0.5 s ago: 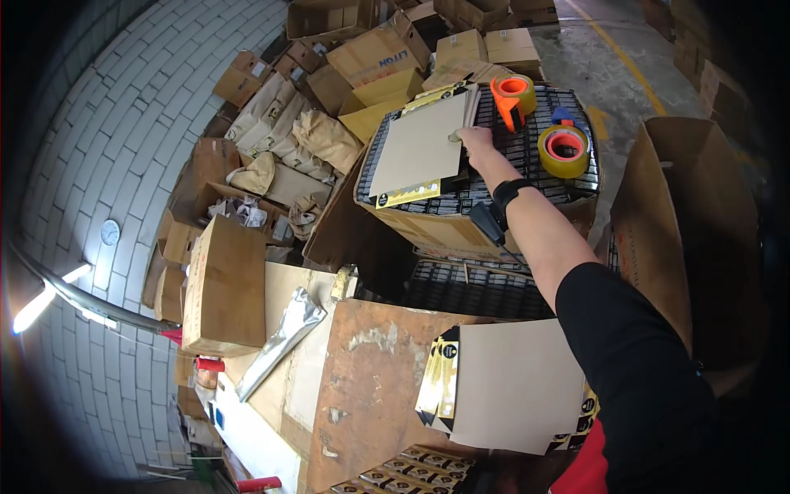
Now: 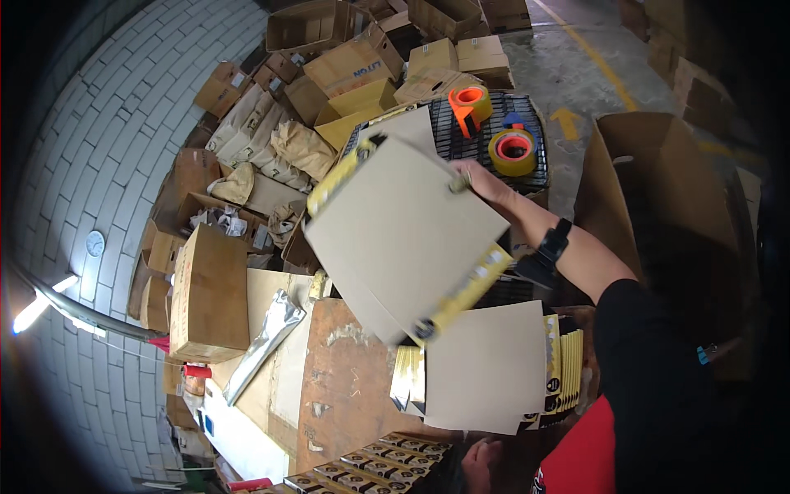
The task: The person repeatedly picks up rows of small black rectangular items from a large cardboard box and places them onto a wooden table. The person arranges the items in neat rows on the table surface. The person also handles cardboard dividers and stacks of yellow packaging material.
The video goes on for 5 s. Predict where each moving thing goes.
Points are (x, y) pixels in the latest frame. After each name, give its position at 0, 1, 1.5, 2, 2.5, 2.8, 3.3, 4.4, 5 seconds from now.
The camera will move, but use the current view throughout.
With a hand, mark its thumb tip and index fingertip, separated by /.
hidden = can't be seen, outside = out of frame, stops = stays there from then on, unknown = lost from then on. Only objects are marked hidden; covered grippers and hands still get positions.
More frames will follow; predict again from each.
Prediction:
thick stack of flattened yellow-edged cartons: (402, 237) (446, 343) stops
thin stack of flattened yellow-edged cartons: (407, 128) (407, 128) (387, 156) (391, 153) (472, 315) (507, 364) (513, 359) (519, 361) (534, 492)
left hand: (482, 446)/(488, 440) (468, 434)/(456, 436) (509, 396)/(481, 379) (501, 395)/(475, 377) (451, 377)/(447, 366) (472, 416)/(460, 404) (483, 413)/(473, 404) (494, 423)/(480, 409) outside/(488, 487)
right hand: (443, 192)/(436, 188) (443, 236)/(443, 230) (413, 187)/(420, 173) (402, 195)/(399, 187) (502, 368)/(496, 363) (537, 185)/(538, 182) (537, 183)/(534, 181) (533, 179)/(532, 178) (549, 381)/(543, 353)

